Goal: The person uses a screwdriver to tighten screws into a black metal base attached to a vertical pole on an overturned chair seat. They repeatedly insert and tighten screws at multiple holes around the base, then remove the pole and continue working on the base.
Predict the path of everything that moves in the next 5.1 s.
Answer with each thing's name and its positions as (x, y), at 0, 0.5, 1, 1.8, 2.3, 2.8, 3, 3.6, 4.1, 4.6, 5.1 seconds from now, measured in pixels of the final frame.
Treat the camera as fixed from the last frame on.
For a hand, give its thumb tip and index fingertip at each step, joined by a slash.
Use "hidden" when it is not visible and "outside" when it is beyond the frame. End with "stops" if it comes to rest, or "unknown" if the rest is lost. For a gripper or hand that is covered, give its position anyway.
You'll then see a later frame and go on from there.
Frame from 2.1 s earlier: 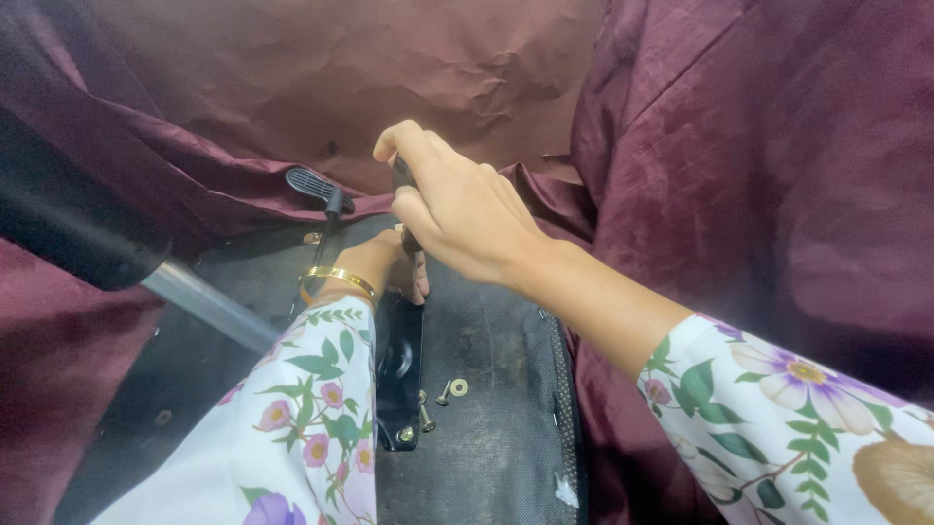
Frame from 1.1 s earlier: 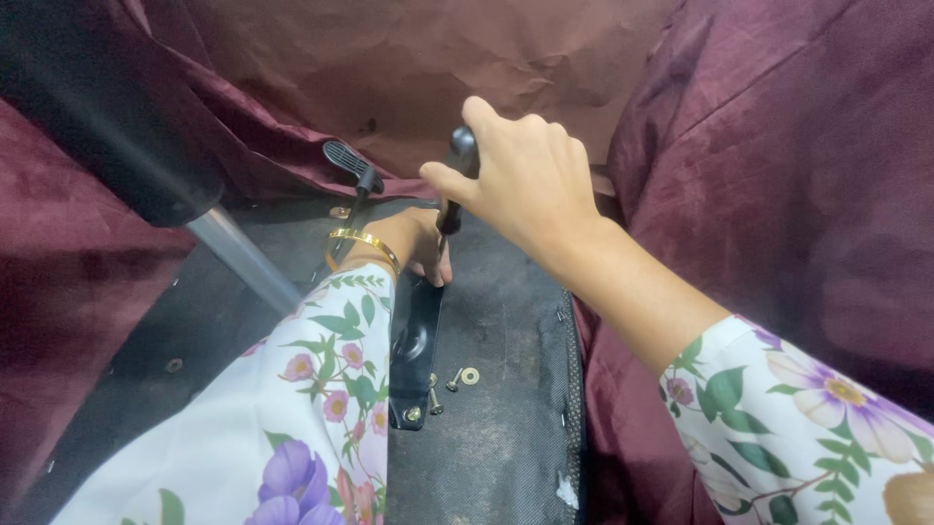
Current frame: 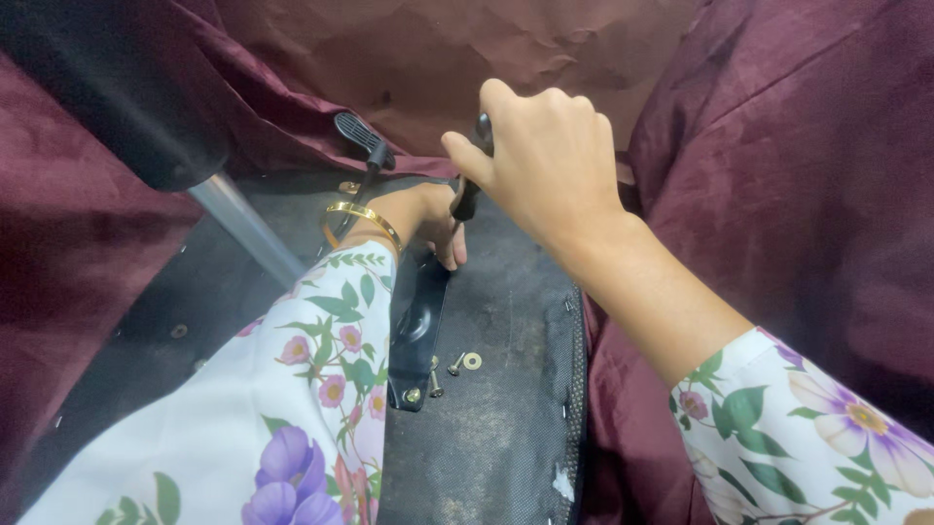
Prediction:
black-handled screwdriver: (467, 191) (460, 179) (453, 188) (476, 182) (466, 176) (448, 194) (465, 186) (458, 183) (448, 192) (473, 184) (458, 180)
right hand: (447, 143)/(501, 126) (445, 153)/(471, 109) (443, 160)/(449, 110) (458, 147)/(509, 114) (458, 141)/(492, 103) (430, 154)/(449, 116) (440, 127)/(500, 118) (439, 143)/(485, 110) (431, 161)/(452, 117) (456, 148)/(497, 104) (436, 149)/(482, 112)

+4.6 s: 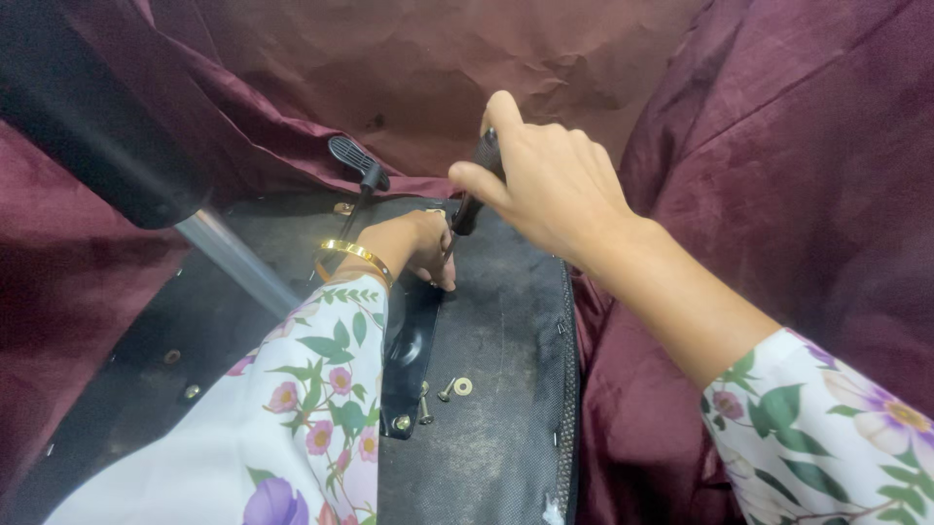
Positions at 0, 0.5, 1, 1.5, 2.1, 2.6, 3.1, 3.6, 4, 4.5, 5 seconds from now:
black-handled screwdriver: (471, 204) (457, 200) (442, 210) (446, 211) (469, 208) (455, 210) (444, 216) (459, 214) (451, 210) (445, 198) (448, 208)
left hand: (443, 287)/(439, 269) (442, 292)/(443, 273) (438, 292)/(441, 284) (443, 290)/(448, 279) stops
right hand: (455, 171)/(495, 128) (435, 172)/(481, 136) (444, 196)/(441, 142) (433, 191)/(446, 128) (448, 173)/(491, 138) (433, 185)/(478, 149) (441, 194)/(443, 156) (435, 183)/(490, 147) (434, 183)/(459, 152) (437, 197)/(461, 134) (431, 194)/(482, 136)

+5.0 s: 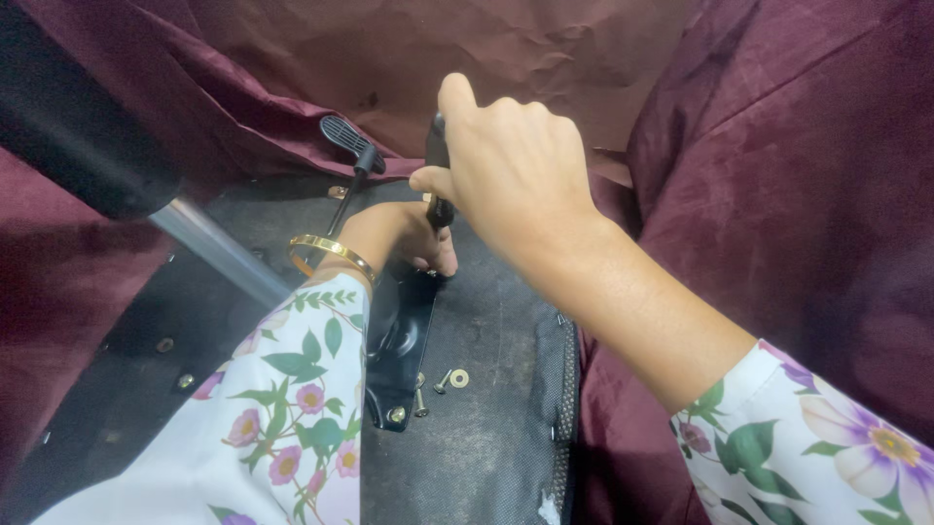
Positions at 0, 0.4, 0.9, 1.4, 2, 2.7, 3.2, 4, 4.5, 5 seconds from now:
black-handled screwdriver: (439, 195) (464, 198) (440, 202) (440, 196) (433, 200) (449, 192) (436, 199) (436, 194) (430, 209) (429, 197)
right hand: (418, 182)/(470, 119) (442, 165)/(522, 135) (436, 183)/(443, 128) (414, 162)/(469, 107) (403, 158)/(434, 134) (424, 150)/(477, 118) (423, 174)/(425, 122) (411, 162)/(443, 122) (402, 167)/(452, 126) (411, 174)/(448, 122)

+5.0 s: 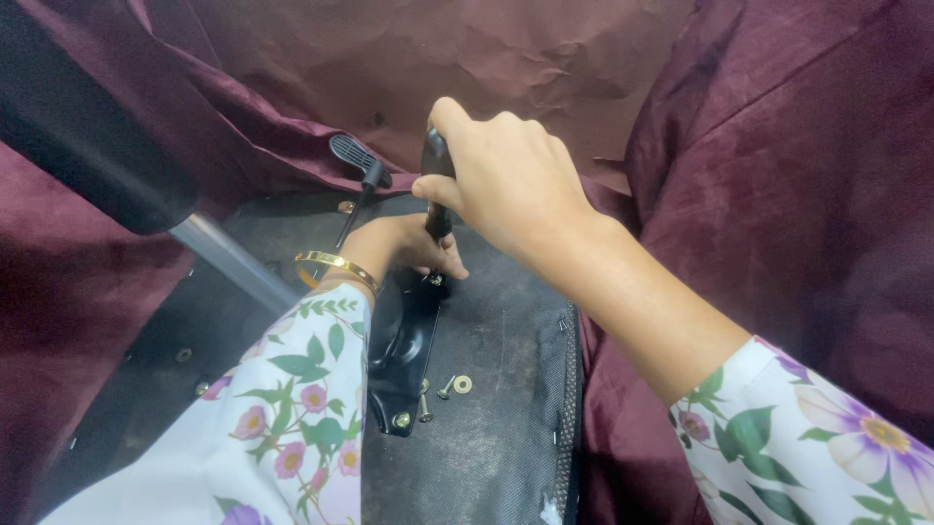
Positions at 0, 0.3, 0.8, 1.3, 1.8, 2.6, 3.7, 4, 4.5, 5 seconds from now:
left hand: (466, 278)/(458, 271) (482, 237)/(490, 215) (455, 224)/(438, 203) (464, 235)/(439, 212) (454, 230)/(449, 191) (448, 213)/(447, 179) (456, 214)/(423, 183) (453, 211)/(432, 184) (463, 215)/(432, 176) (444, 214)/(425, 198)
right hand: (419, 186)/(453, 135) (431, 174)/(492, 137) (415, 171)/(427, 123) (415, 171)/(420, 135) (423, 182)/(408, 132) (419, 160)/(408, 106) (391, 172)/(407, 134) (410, 168)/(418, 119) (405, 170)/(407, 131) (377, 172)/(415, 128)

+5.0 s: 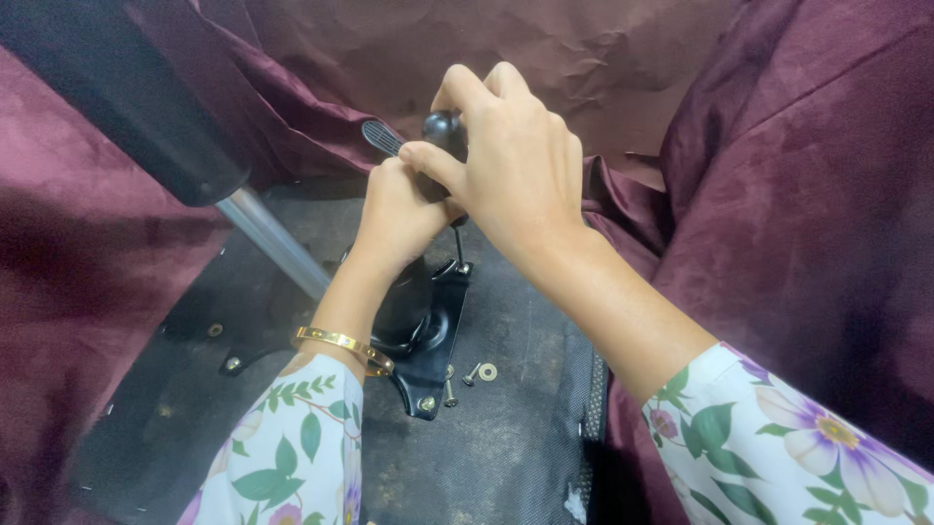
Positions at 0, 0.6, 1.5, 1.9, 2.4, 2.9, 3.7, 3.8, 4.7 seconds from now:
black-handled screwdriver: (451, 190) (444, 185) (447, 192) (447, 191) (444, 197) (454, 187) (440, 190) (445, 185) (579, 279)
left hand: (471, 200)/(452, 184) (474, 193)/(455, 158) (471, 203)/(460, 184) (474, 199)/(454, 169) (473, 202)/(461, 171) (480, 204)/(478, 168) (475, 193)/(463, 154) (473, 194)/(464, 154) (252, 180)/(123, 190)
right hand: (408, 153)/(448, 110) (408, 144)/(423, 112) (414, 167)/(455, 120) (431, 159)/(416, 122) (433, 163)/(399, 118) (436, 155)/(454, 105) (427, 163)/(411, 110) (436, 158)/(414, 108) (636, 261)/(649, 271)

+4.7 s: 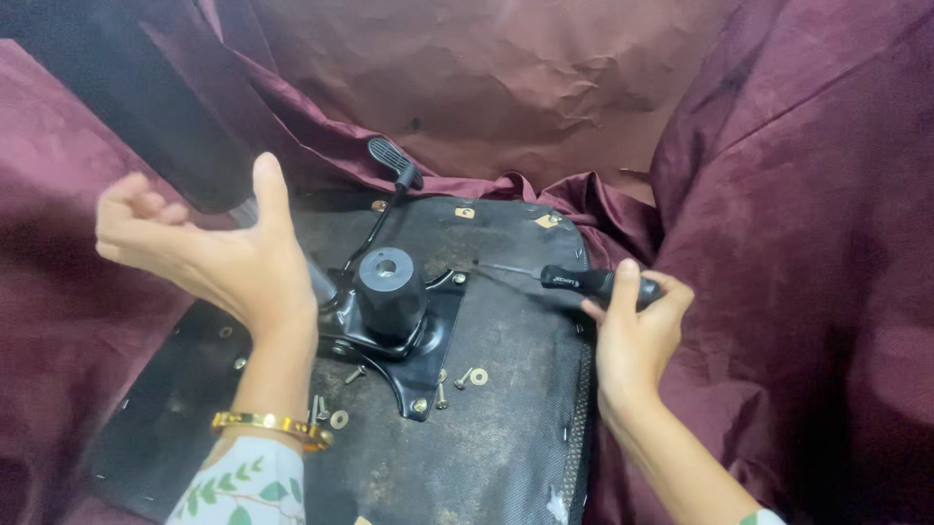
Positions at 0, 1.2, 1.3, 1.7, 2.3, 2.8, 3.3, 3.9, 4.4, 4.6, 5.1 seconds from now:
black-handled screwdriver: (572, 280) (506, 305) (506, 303) (504, 305) (505, 305) (502, 305) (503, 305) (502, 305) (501, 305) (501, 303) hidden
left hand: (266, 177)/(150, 182) (238, 90)/(170, 58) (242, 97)/(177, 58) (234, 95)/(165, 50) (236, 107)/(170, 57) (230, 104)/(154, 58) (236, 100)/(171, 62) stops
right hand: (625, 262)/(639, 273) (514, 351)/(526, 323) (513, 352)/(525, 323) (511, 352)/(523, 325) (510, 353)/(522, 326) (508, 354)/(520, 325) (505, 360)/(513, 329) stops

